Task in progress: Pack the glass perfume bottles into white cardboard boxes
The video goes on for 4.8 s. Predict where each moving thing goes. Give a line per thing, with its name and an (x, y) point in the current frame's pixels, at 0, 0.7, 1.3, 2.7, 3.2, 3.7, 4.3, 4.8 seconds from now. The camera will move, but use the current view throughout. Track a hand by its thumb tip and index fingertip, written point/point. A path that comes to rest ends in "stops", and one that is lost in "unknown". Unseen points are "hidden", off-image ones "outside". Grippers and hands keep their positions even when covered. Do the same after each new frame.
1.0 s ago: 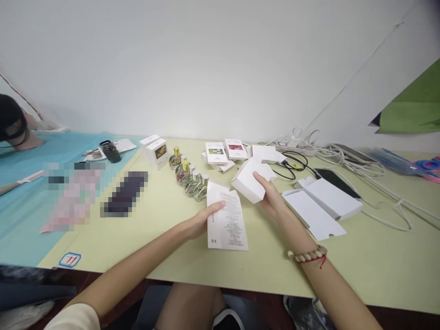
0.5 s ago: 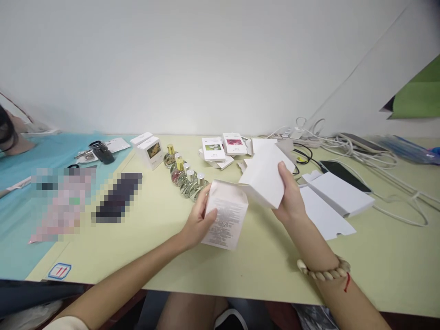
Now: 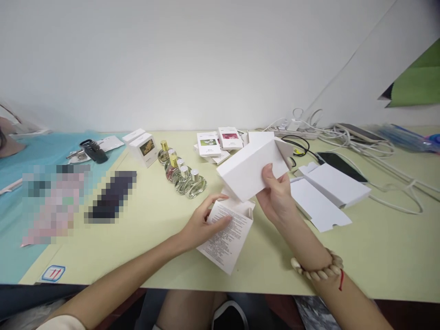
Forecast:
printed white perfume box with flower picture: (226, 234) (220, 223) (213, 212) (214, 201) (197, 212) (204, 229) (215, 257) (194, 245)
plain white cardboard insert: (253, 168) (246, 180) (237, 189) (215, 189) hidden hidden hidden hidden
round glass perfume bottle with silver cap: (196, 186) (196, 186) (196, 186) (196, 186) (196, 186) (196, 186) (194, 187) (203, 174)
left hand: (230, 217)/(227, 199) (227, 215)/(202, 196) (224, 214)/(201, 198) (209, 201)/(209, 199) (214, 196)/(226, 224) unknown
right hand: (267, 164)/(267, 155) (248, 183)/(265, 170) (252, 197)/(266, 180) (230, 193)/(227, 191) (260, 173)/(258, 165) (226, 185)/(223, 176) (196, 188)/(202, 168) (211, 174)/(214, 174)

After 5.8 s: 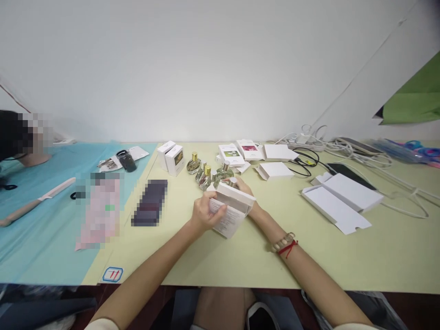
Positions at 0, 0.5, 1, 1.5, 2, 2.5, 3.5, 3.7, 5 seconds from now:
printed white perfume box with flower picture: (229, 209) (231, 220) (230, 204) (230, 206) (223, 196) (226, 196) (226, 197) stops
round glass perfume bottle with silver cap: (237, 184) (261, 177) (244, 192) (234, 200) (224, 194) hidden hidden hidden hidden
left hand: (224, 206)/(217, 201) (235, 201)/(224, 201) (240, 215)/(224, 207) (236, 207)/(222, 194) (233, 204)/(215, 188) (231, 204)/(221, 189) (220, 195)/(221, 193) (221, 196)/(220, 193) (228, 200)/(224, 195)
right hand: (226, 192)/(225, 180) (266, 171)/(280, 162) (243, 199)/(267, 188) (226, 197)/(227, 194) (238, 189)/(234, 183) (240, 195)/(232, 191) (231, 191)/(231, 177) (233, 190)/(224, 182) (234, 195)/(226, 189)

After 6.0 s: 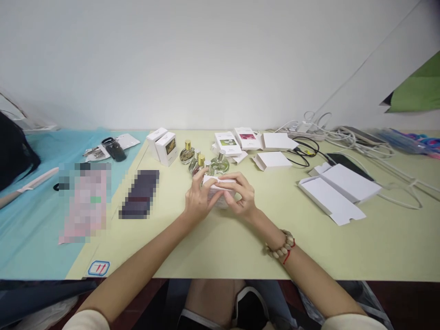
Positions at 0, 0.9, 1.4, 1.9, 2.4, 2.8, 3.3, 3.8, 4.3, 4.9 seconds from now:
printed white perfume box with flower picture: (219, 191) (167, 175) (173, 157) (172, 156) (172, 154) stops
left hand: (220, 191)/(215, 181) (173, 175)/(166, 169) (175, 157)/(165, 145) (179, 155)/(174, 135) (182, 154)/(174, 137) (182, 148)/(172, 128) (222, 237)/(227, 228) (215, 232)/(218, 227) (212, 233)/(215, 230) (216, 232)/(217, 230)
right hand: (226, 193)/(217, 186) (230, 222)/(218, 204) (228, 216)/(218, 201) (223, 211)/(215, 199) (218, 205)/(212, 201) (225, 185)/(220, 181) (241, 179)/(243, 169) (240, 190)/(245, 178) (244, 195)/(246, 182) (252, 177)/(250, 170)

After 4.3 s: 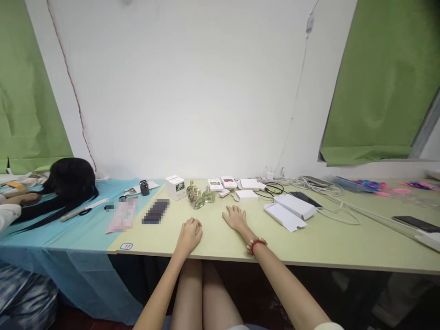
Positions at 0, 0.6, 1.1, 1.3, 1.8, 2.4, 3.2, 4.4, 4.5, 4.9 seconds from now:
plain white cardboard insert: (246, 195) (246, 195) (246, 195) (246, 195) (246, 195) (244, 193) (240, 185) (241, 189) stops
left hand: (199, 229)/(202, 229) (201, 230)/(203, 230) (215, 215)/(213, 221) (215, 215)/(213, 222) (215, 218)/(214, 223) (216, 213)/(214, 219) (219, 216)/(216, 221) (201, 197)/(196, 191) (201, 198)/(197, 192) (204, 196)/(204, 191)
right hand: (225, 214)/(228, 207) (230, 203)/(229, 198) (231, 197)/(234, 191) (231, 196)/(234, 192) (231, 195)/(233, 193) (237, 198)/(243, 193) (243, 188)/(242, 185) (223, 201)/(221, 193) (225, 200)/(223, 193) (238, 199)/(247, 191)

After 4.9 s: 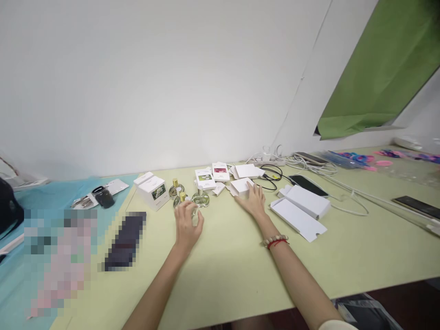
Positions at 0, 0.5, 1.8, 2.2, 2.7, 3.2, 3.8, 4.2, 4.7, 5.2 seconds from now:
plain white cardboard insert: (242, 187) (241, 185) (210, 216) (209, 216) (210, 213) (212, 211) (215, 210) (212, 211) (236, 192) (251, 189)
left hand: (198, 213)/(197, 206) (214, 227)/(218, 225) (197, 211)/(203, 201) (199, 213)/(201, 200) (219, 224)/(203, 199) unknown
right hand: (237, 196)/(247, 184) (239, 188)/(250, 184) (218, 201)/(213, 197) (212, 204)/(211, 207) (214, 203)/(211, 202) (214, 203)/(209, 191) (213, 203)/(220, 186) (211, 206)/(212, 193) (237, 186)/(244, 182) (256, 184)/(261, 185)

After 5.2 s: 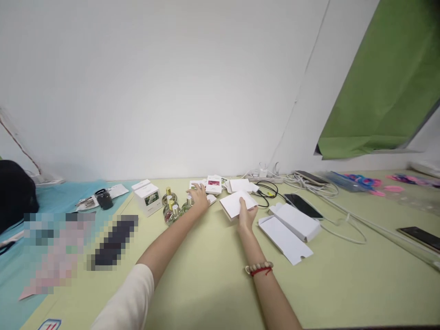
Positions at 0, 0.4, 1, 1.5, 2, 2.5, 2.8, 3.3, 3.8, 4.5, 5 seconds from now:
plain white cardboard insert: (238, 204) (235, 204) (225, 204) (229, 198) (219, 200) (219, 202) (187, 213) (206, 226) (216, 216) (200, 204) (194, 207)
printed white perfume box with green picture: (198, 186) (203, 188) (194, 208) (191, 232) (195, 254) (193, 253) (191, 258) (185, 263) (187, 269) (192, 240) (193, 235)
left hand: (210, 200)/(204, 186) (212, 185)/(207, 181) (184, 209)/(187, 206) (193, 222)/(180, 212) (200, 228)/(196, 223) (201, 232)/(197, 220) (201, 230)/(201, 222) (199, 231)/(204, 231) (201, 242)/(202, 247) (197, 229)/(187, 214) (197, 230)/(183, 210)
right hand: (243, 199)/(250, 201) (239, 199)/(247, 200) (223, 201)/(234, 196) (228, 196)/(246, 189) (220, 198)/(240, 189) (213, 202)/(226, 189) (195, 215)/(186, 209) (201, 220)/(204, 204) (216, 202)/(222, 193) (207, 205)/(215, 196) (202, 214)/(198, 203)

